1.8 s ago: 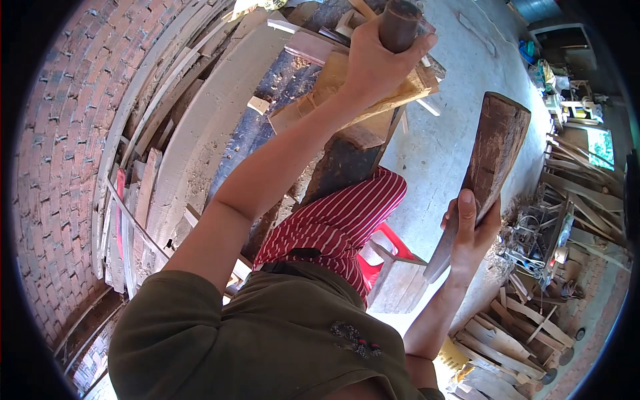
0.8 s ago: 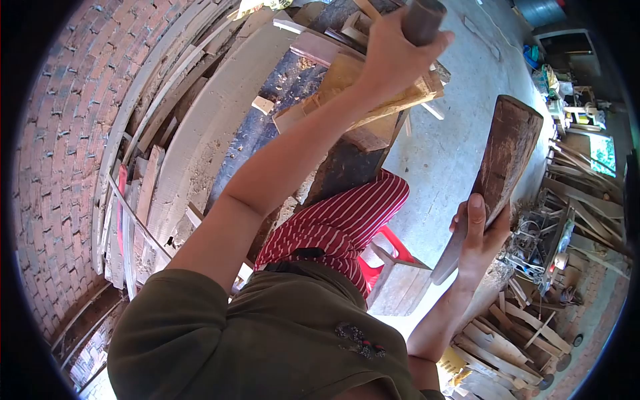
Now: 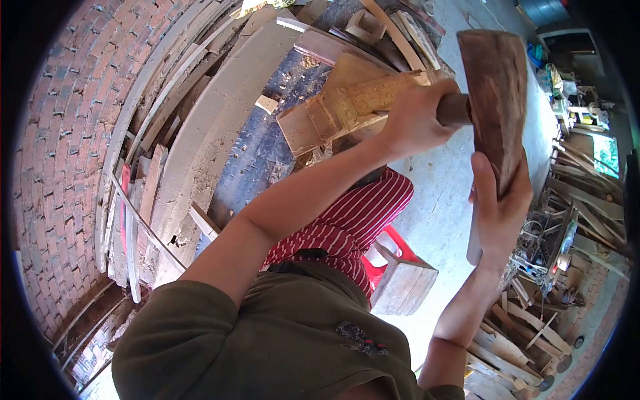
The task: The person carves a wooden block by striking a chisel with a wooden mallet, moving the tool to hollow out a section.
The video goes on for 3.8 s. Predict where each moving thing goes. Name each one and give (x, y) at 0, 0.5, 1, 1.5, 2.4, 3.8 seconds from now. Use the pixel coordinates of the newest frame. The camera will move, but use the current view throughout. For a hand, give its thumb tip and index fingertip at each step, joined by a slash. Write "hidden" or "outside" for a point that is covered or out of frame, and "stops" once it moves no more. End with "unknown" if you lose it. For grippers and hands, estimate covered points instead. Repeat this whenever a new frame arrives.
chisel with dark round handle: (435, 111) (401, 29) (410, 53) (437, 109) (434, 81) (416, 68)
wooden club mallet: (496, 135) (503, 165) (515, 167) (518, 151) (536, 149) (548, 170)
yellowish carved wooden block: (352, 107) (365, 101) (357, 104) (351, 107) stops
left hand: (468, 122)/(460, 104) (448, 22)/(424, 26) (453, 62)/(433, 49) (464, 119)/(456, 100) (468, 92)/(453, 69) (456, 81)/(436, 61)
right hand: (482, 159)/(493, 148) (485, 177)/(485, 173) (499, 183)/(497, 171) (495, 170)/(503, 155) (505, 155)/(501, 147) (526, 182)/(519, 160)

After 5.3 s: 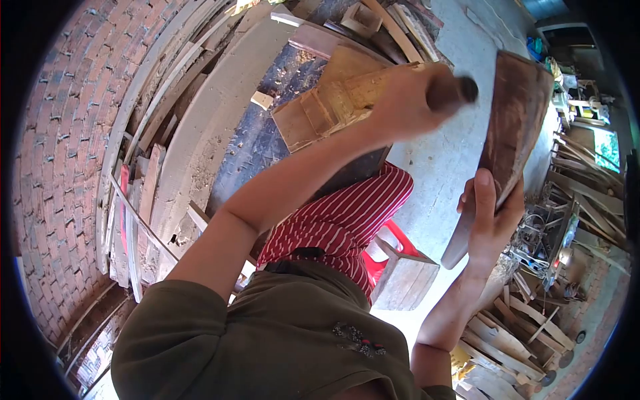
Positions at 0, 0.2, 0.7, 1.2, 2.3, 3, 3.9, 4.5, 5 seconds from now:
chisel with dark round handle: (432, 97) (403, 32) (435, 75) (437, 109) (431, 82) (423, 56) (386, 19) (428, 65) (440, 109)
wooden club mallet: (506, 150) (514, 173) (549, 154) (527, 139) (495, 116) (535, 159) (489, 168) (503, 117) (525, 153)
yellowish carved wooden block: (348, 103) (364, 96) (349, 101) (349, 101) (349, 101) (352, 98) (364, 96) (347, 102) (347, 102)
left hand: (459, 109)/(448, 88) (452, 41)/(427, 31) (472, 88)/(454, 65) (464, 117)/(455, 96) (470, 94)/(453, 72) (464, 67)/(446, 48) (434, 17)/(410, 19) (472, 74)/(449, 53) (470, 121)/(461, 99)
right hand: (478, 168)/(488, 156) (493, 185)/(495, 175) (519, 157)/(515, 143) (509, 156)/(518, 144) (475, 133)/(487, 128) (517, 176)/(508, 166) (474, 174)/(477, 169) (487, 137)/(496, 127) (499, 168)/(507, 158)

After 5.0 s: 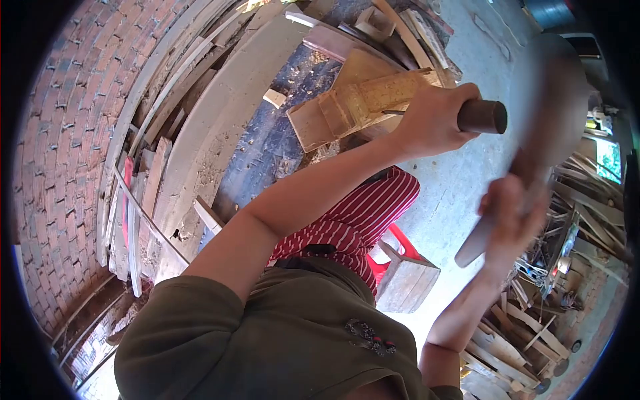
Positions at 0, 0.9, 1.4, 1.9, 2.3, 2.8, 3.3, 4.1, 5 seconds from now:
chisel with dark round handle: (455, 116) (408, 25) (445, 69) (448, 95) (412, 33) (451, 88) (427, 46) (451, 116) (430, 48)
wooden club mallet: (532, 160) (516, 172) (568, 172) (505, 136) (508, 164) (509, 113) (511, 143) (518, 141) (537, 162)
yellowish carved wooden block: (360, 105) (371, 100) (360, 102) (360, 102) (373, 97) (358, 100) (369, 96) (358, 102) (369, 102)
left hand: (482, 129)/(475, 107) (454, 24)/(431, 29) (480, 77)/(459, 53) (479, 108)/(466, 86) (448, 13)/(428, 20) (481, 95)/(467, 74) (463, 49)/(442, 39) (472, 123)/(467, 104) (462, 55)/(439, 46)
right hand: (508, 173)/(515, 164) (503, 180)/(500, 180) (552, 169)/(538, 147) (486, 149)/(493, 143) (491, 172)/(491, 167) (493, 125)/(497, 125) (491, 153)/(494, 150) (504, 150)/(508, 147) (523, 174)/(512, 160)

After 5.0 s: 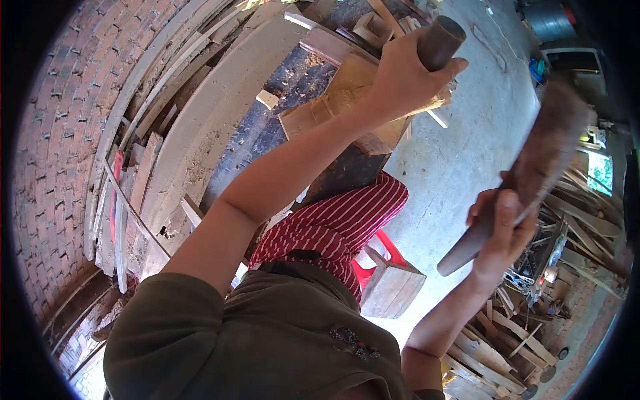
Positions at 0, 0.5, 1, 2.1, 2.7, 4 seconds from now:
chisel with dark round handle: (427, 58) (419, 55) (442, 117) (440, 107) (448, 118) (438, 98)
wooden club mallet: (529, 178) (520, 155) (539, 147) (502, 136) (506, 189) (486, 157)
left hand: (460, 67)/(437, 57) (454, 67)/(433, 51) (464, 128)/(458, 110) (470, 113)/(456, 91) (469, 131)/(459, 113) (468, 113)/(458, 96)
right hand: (513, 191)/(504, 175) (510, 170)/(495, 154) (523, 157)/(518, 144) (513, 157)/(510, 145) (485, 204)/(486, 193) (461, 176)/(479, 168)

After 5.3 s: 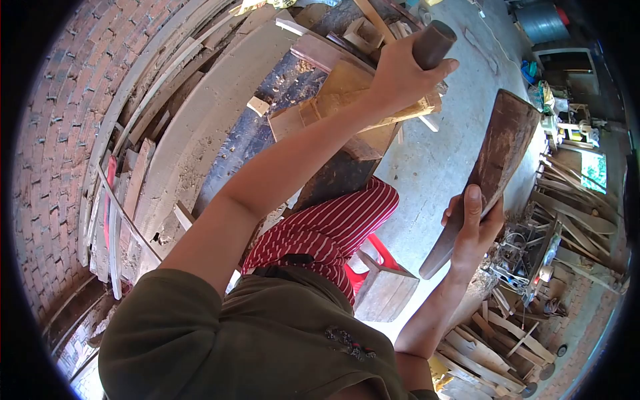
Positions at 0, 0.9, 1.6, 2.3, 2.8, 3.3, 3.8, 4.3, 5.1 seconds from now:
chisel with dark round handle: (420, 59) (433, 75) (423, 97) (403, 47) (411, 73) (411, 140) (408, 90) (415, 116) (402, 58)
wooden club mallet: (491, 175) (486, 152) (517, 153) (487, 183) (545, 188) (480, 161) (479, 191) (475, 151) (509, 165)
left hand: (455, 70)/(434, 56) (463, 85)/(447, 75) (456, 107)/(441, 84) (440, 61)/(418, 55) (448, 92)/(426, 71) (435, 157)/(433, 135) (437, 105)/(431, 91) (443, 126)/(441, 103) (434, 69)/(424, 57)
right hand: (474, 184)/(475, 180) (462, 163)/(470, 159) (490, 160)/(487, 150) (464, 193)/(472, 185) (528, 199)/(511, 165) (450, 180)/(463, 170) (458, 204)/(462, 192) (452, 163)/(467, 156) (493, 178)/(481, 166)

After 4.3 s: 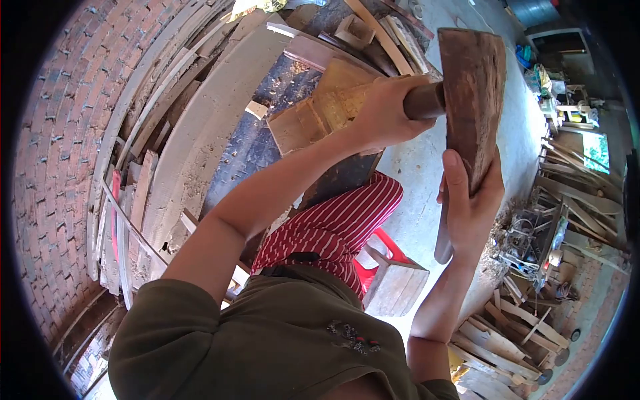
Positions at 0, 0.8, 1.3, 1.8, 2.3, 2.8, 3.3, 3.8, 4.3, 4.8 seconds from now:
chisel with dark round handle: (408, 106) (390, 50) (421, 101) (425, 131) (420, 102) (409, 71) (416, 121) (413, 66) (407, 69) (412, 90)
wooden club mallet: (469, 135) (504, 147) (485, 123) (530, 181) (489, 158) (508, 161) (477, 139) (489, 171) (482, 166) (492, 126)
yellowish carved wooden block: (342, 112) (352, 108) (340, 110) (340, 110) (340, 110) (346, 109) (339, 109) (356, 105) stops
left hand: (436, 114)/(432, 92) (422, 58)/(411, 48) (443, 107)/(437, 88) (441, 145)/(439, 124) (439, 112)/(431, 94) (437, 80)/(423, 67) (436, 132)/(432, 108) (447, 78)/(429, 72) (436, 92)/(421, 86) (434, 119)/(422, 109)
right hand: (446, 149)/(462, 142) (488, 160)/(477, 150) (471, 139)/(471, 139) (500, 180)/(494, 170) (471, 173)/(467, 171) (493, 175)/(481, 164) (464, 153)/(462, 152) (469, 180)/(472, 170) (463, 177)/(465, 169) (470, 142)/(492, 130)

